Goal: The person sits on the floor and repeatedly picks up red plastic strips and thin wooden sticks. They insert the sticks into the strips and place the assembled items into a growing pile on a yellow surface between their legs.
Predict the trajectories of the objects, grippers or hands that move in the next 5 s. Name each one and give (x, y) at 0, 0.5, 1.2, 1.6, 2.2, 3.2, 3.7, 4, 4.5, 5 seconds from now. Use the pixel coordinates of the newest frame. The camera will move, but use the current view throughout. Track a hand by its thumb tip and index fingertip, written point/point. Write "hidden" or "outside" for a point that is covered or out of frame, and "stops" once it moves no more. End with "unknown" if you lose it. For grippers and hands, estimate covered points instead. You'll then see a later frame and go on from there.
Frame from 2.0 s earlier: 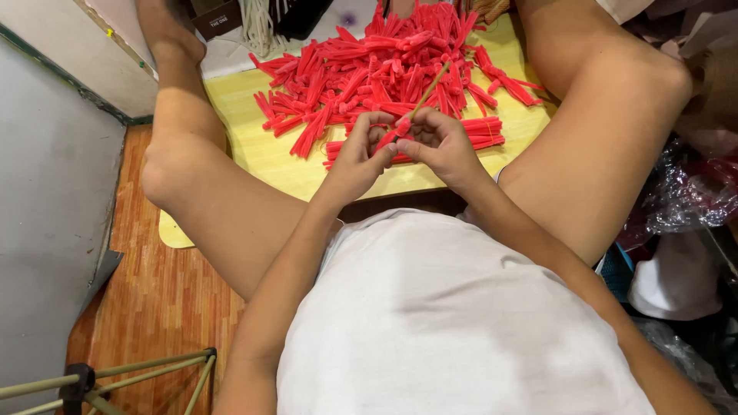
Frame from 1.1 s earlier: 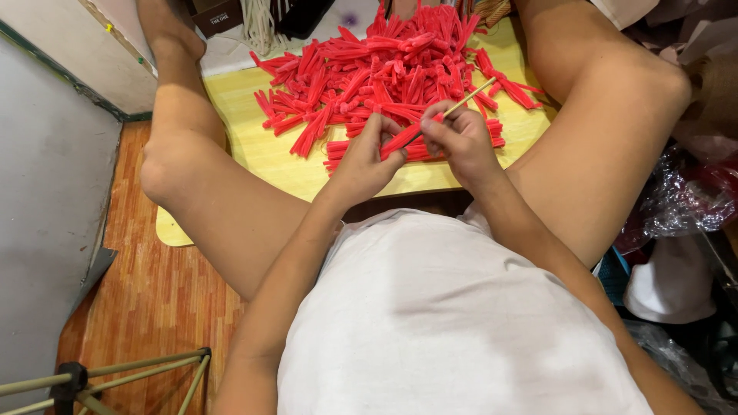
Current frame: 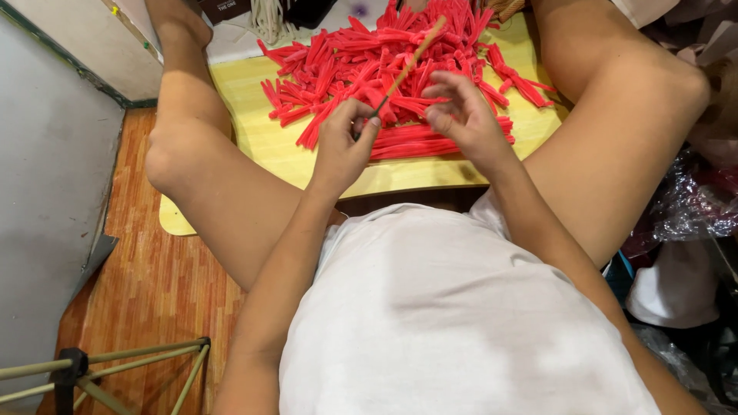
thin wooden stick with dark end: (402, 75) (455, 97) (420, 119) hidden hidden (452, 129) (453, 127) (448, 133) (446, 123) (406, 151)
small bunch of red pipe cleaners: hidden hidden hidden (539, 46) (350, 125) (413, 128) (413, 131) (407, 129) (402, 127) (352, 146)
left hand: (376, 123)/(375, 119) (385, 148)/(379, 130) (397, 159)/(391, 127) (398, 134)/(371, 132) (326, 91)/(353, 91) (409, 133)/(417, 144) (410, 135)/(416, 144) (406, 133)/(413, 143) (398, 128)/(404, 140) (258, 94)/(271, 93)
right hand: (428, 115)/(435, 72) (445, 99)/(457, 136) (420, 139)/(423, 136) (541, 74)/(540, 74) (390, 160)/(392, 150) (421, 125)/(420, 123) (424, 125)/(417, 125) (416, 131)/(410, 128) (412, 132)/(405, 124) (388, 163)/(387, 173)

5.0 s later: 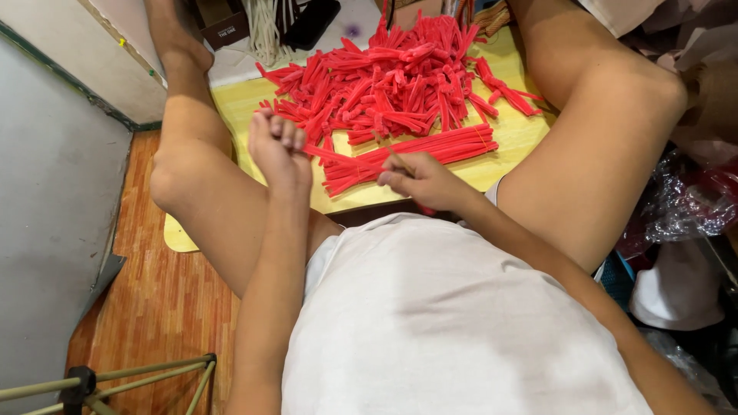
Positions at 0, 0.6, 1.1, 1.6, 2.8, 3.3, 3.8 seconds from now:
thin wooden stick with dark end: (398, 164) (414, 152) (422, 152) (420, 153) (446, 140) (433, 142) hidden
small bunch of red pipe cleaners: (346, 160) (331, 150) (280, 159) (394, 142) (402, 142) (399, 151) (340, 140)
left hand: (256, 114)/(268, 113) (209, 129)/(220, 124) (221, 116)/(238, 112) (389, 137)/(395, 147) (399, 143)/(405, 161) (395, 146)/(395, 165) (324, 110)/(341, 114)
right hand: (382, 176)/(381, 185) (401, 153)/(395, 151) (402, 150)/(397, 148) (403, 152)/(394, 146) (407, 142)/(406, 138) (405, 142)/(403, 143) (389, 154)/(391, 170)

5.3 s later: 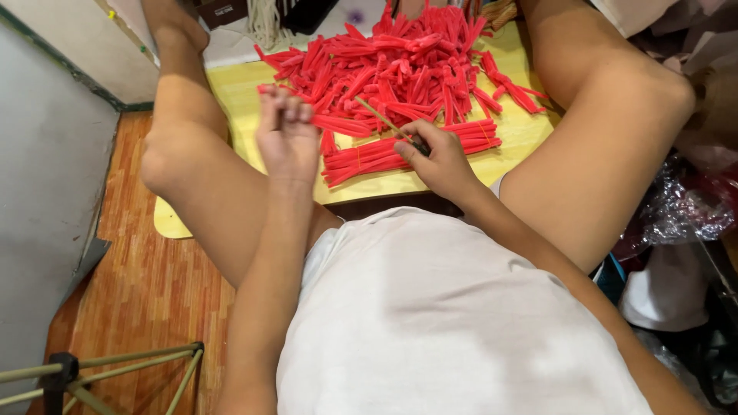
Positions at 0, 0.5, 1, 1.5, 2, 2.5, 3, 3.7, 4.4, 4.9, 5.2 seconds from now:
thin wooden stick with dark end: (392, 127) (392, 123) (390, 143) (419, 118) (425, 117) (415, 133) (383, 155) (385, 166) (383, 145) (369, 122) (383, 136)
small bunch of red pipe cleaners: (323, 120) (357, 132) (364, 145) (405, 139) (411, 134) (405, 139) (393, 165) (387, 178) (345, 111) (389, 131) (316, 97)
left hand: (276, 93)/(270, 88) (301, 96)/(308, 90) (339, 99)/(353, 102) (397, 131)/(408, 136) (409, 136)/(417, 147) (405, 138)/(408, 153) (383, 159)/(388, 174) (391, 171)/(387, 191) (348, 100)/(351, 93) (393, 134)/(399, 131) (318, 97)/(324, 88)
right hand: (396, 146)/(399, 138) (396, 145)/(393, 151) (396, 155)/(398, 158) (417, 131)/(416, 135) (417, 132)/(419, 137) (406, 142)/(406, 137) (391, 162)/(392, 152) (393, 170)/(402, 175) (396, 156)/(389, 160) (390, 139)/(384, 146) (393, 151)/(390, 139)

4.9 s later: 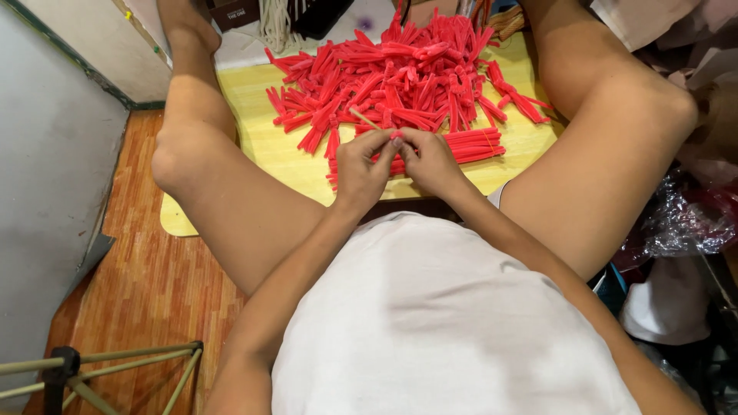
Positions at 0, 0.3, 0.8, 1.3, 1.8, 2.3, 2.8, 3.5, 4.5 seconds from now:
thin wooden stick with dark end: (376, 127) (389, 140) (399, 135) (406, 148) (414, 164) (407, 176) (442, 110) (420, 144) (495, 85)
small bunch of red pipe cleaners: (395, 136) (326, 100) (398, 180) (410, 102) (365, 125) (371, 127) (409, 130) (388, 130) (387, 128)
left hand: (399, 139)/(405, 136) (327, 100)/(334, 92) (397, 188)/(396, 182) (390, 123)/(390, 121) (330, 100)/(333, 97) (350, 102)/(354, 100) (406, 135)/(411, 128) (409, 139)/(420, 146) (388, 148)/(378, 164)
right hand: (396, 144)/(390, 150) (398, 156)/(396, 144) (406, 157)/(407, 153) (456, 118)/(451, 122) (409, 151)/(417, 154) (404, 158)/(410, 161) (423, 130)/(422, 124) (416, 143)/(411, 133) (479, 99)/(479, 86)

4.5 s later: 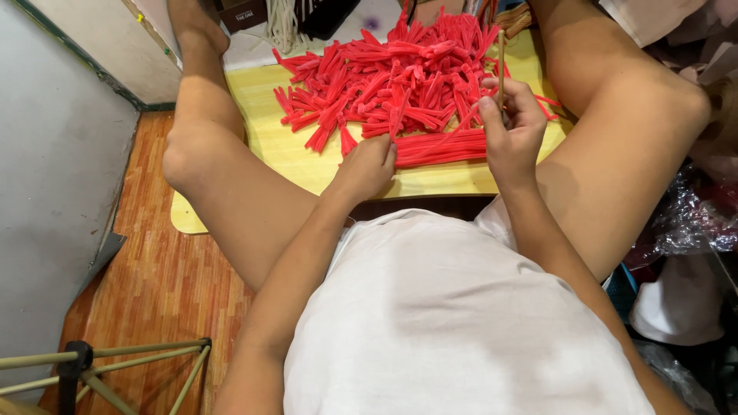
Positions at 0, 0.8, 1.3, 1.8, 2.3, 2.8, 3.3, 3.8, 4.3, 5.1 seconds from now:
thin wooden stick with dark end: (500, 83) (501, 84) (479, 99) (523, 85) (572, 74) (412, 143) (425, 149) (429, 146) (425, 147) (421, 169)
small bunch of red pipe cleaners: (393, 127) (411, 137) (424, 139) (426, 128) (441, 134) (417, 141) (421, 142) (420, 141) (417, 140) (414, 138)
single red pipe cleaner: (455, 134) (448, 172) (447, 185) (443, 149) (478, 118) (480, 123) (485, 117) (488, 117) stops
left hand: (394, 146)/(384, 163) (407, 158)/(397, 169) (414, 163)/(402, 173) (396, 124)/(421, 140) (426, 149)/(427, 148) (408, 150)/(411, 150) (412, 155)/(404, 158) (415, 150)/(418, 150) (411, 144)/(417, 145) (408, 139)/(412, 138)
right hand: (485, 97)/(485, 85) (470, 104)/(464, 95) (447, 115)/(444, 104) (478, 101)/(477, 106) (531, 88)/(528, 96) (421, 143)/(414, 139) (425, 143)/(428, 144) (430, 137)/(429, 142) (425, 138)/(423, 140) (419, 142)/(418, 141)

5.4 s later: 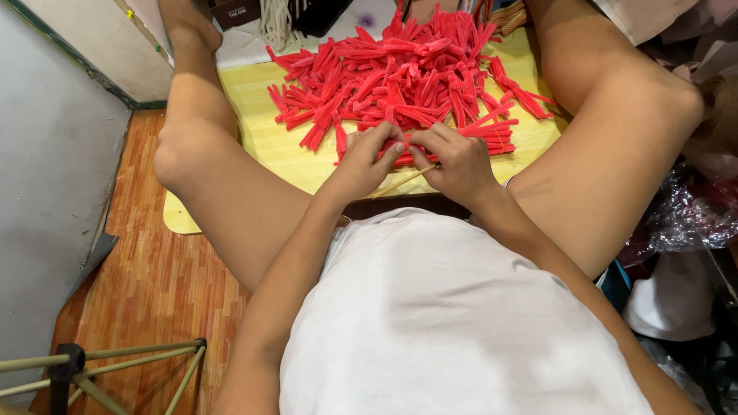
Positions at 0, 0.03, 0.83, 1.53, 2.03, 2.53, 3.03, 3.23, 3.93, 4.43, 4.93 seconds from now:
thin wooden stick with dark end: (415, 175) (415, 175) (422, 178) (414, 155) (408, 176) (412, 168) (438, 131) (441, 127) (469, 120) (461, 112) (429, 129)
small bunch of red pipe cleaners: (406, 141) (407, 141) (411, 141) (411, 142) (406, 152) (402, 140) (410, 125) (409, 125) (422, 137) (402, 129) (421, 139)
single red pipe cleaner: (482, 120) (482, 120) (485, 124) (471, 127) (445, 127) (420, 126) (414, 175) (406, 164) (436, 181) (417, 157) (426, 184)
left hand: (404, 149)/(405, 144) (404, 150)/(405, 145) (410, 156)/(411, 148) (400, 159)/(396, 156) (394, 169)/(393, 165) (396, 151)/(394, 146) (418, 139)/(416, 133) (417, 137)/(409, 111) (419, 151)/(424, 129) (401, 134)/(399, 142) (420, 144)/(425, 134)
right hand: (410, 146)/(408, 141) (410, 147)/(407, 142) (415, 147)/(414, 147) (421, 150)/(421, 146) (418, 162)/(421, 163) (416, 147)/(416, 141) (404, 143)/(403, 137) (410, 141)/(411, 141) (425, 134)/(424, 135) (453, 106)/(440, 117) (401, 156)/(409, 178)

